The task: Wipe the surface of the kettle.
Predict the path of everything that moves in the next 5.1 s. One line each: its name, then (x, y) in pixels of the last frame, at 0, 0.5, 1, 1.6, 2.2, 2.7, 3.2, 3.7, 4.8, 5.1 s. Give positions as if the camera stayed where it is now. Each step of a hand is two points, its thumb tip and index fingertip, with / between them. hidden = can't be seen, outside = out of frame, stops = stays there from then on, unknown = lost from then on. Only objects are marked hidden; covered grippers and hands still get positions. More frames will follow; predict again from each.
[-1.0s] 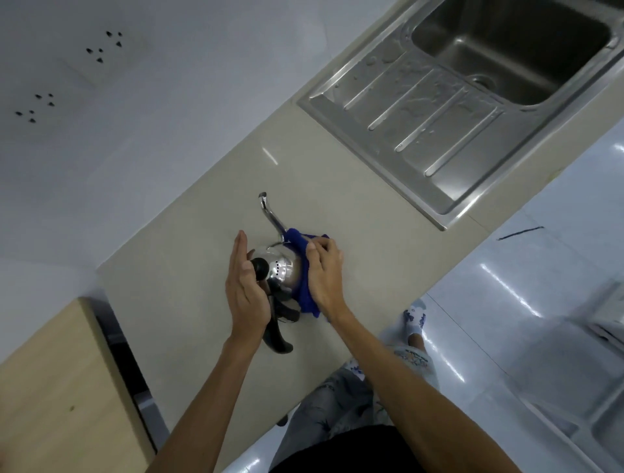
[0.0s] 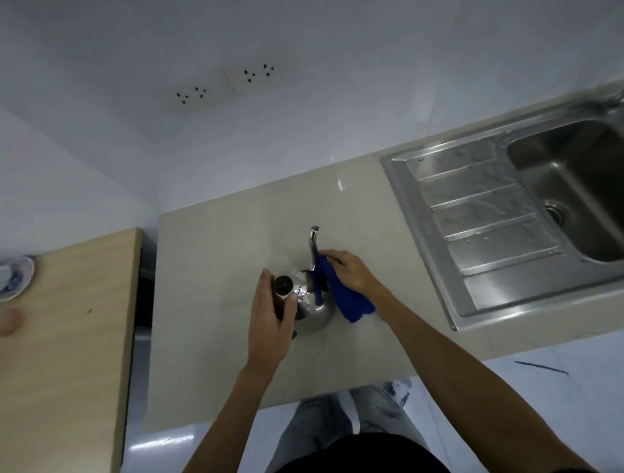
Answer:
stainless steel gooseneck kettle: (305, 297) (313, 290) (313, 281) (313, 278) (308, 271) (312, 273) (302, 273) (307, 268) (302, 265) (302, 273)
blue cloth: (343, 293) (364, 300) (369, 347) (353, 285) (330, 272) (329, 261) (319, 269) (329, 268) (322, 264) (317, 264)
left hand: (292, 292)/(267, 271) (289, 272)/(280, 253) (288, 260)/(284, 235) (291, 249)/(274, 234) (285, 251)/(274, 231) stops
right hand: (334, 259)/(320, 254) (352, 268)/(338, 257) (362, 313)/(346, 300) (362, 255)/(356, 256) (325, 250)/(314, 244) (309, 237)/(305, 254) (309, 245)/(303, 238) (313, 241)/(306, 242) (313, 240)/(302, 235) (317, 260)/(313, 241)

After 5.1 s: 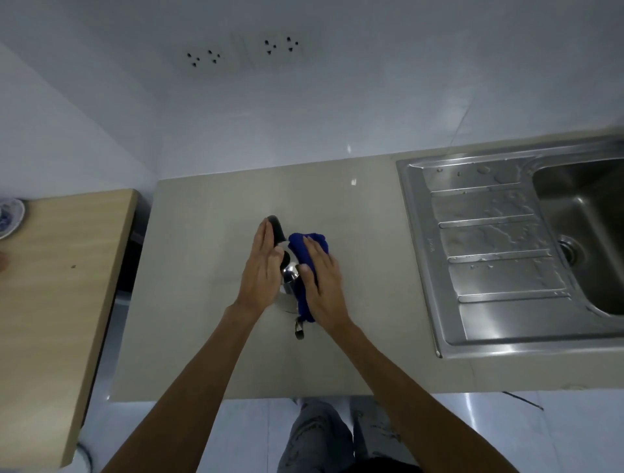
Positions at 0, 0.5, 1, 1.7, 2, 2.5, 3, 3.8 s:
stainless steel gooseneck kettle: (290, 273) (292, 283) (277, 281) (265, 283) (257, 288) (246, 282) (201, 239) (193, 227)
blue cloth: (306, 268) (387, 290) (412, 309) (403, 319) stops
left hand: (276, 247)/(268, 224) (276, 245)/(273, 226) (270, 246)/(281, 231) (227, 260)/(242, 240) (223, 295)/(219, 279) (208, 297)/(209, 288) (159, 252)/(154, 249) (162, 237)/(158, 225)
right hand: (307, 263)/(307, 240) (370, 284)/(375, 262) (374, 305)/(394, 281) (307, 298)/(314, 295) (305, 268)/(308, 267) (292, 254)/(293, 253) (246, 217)/(250, 217) (257, 220)/(271, 209)

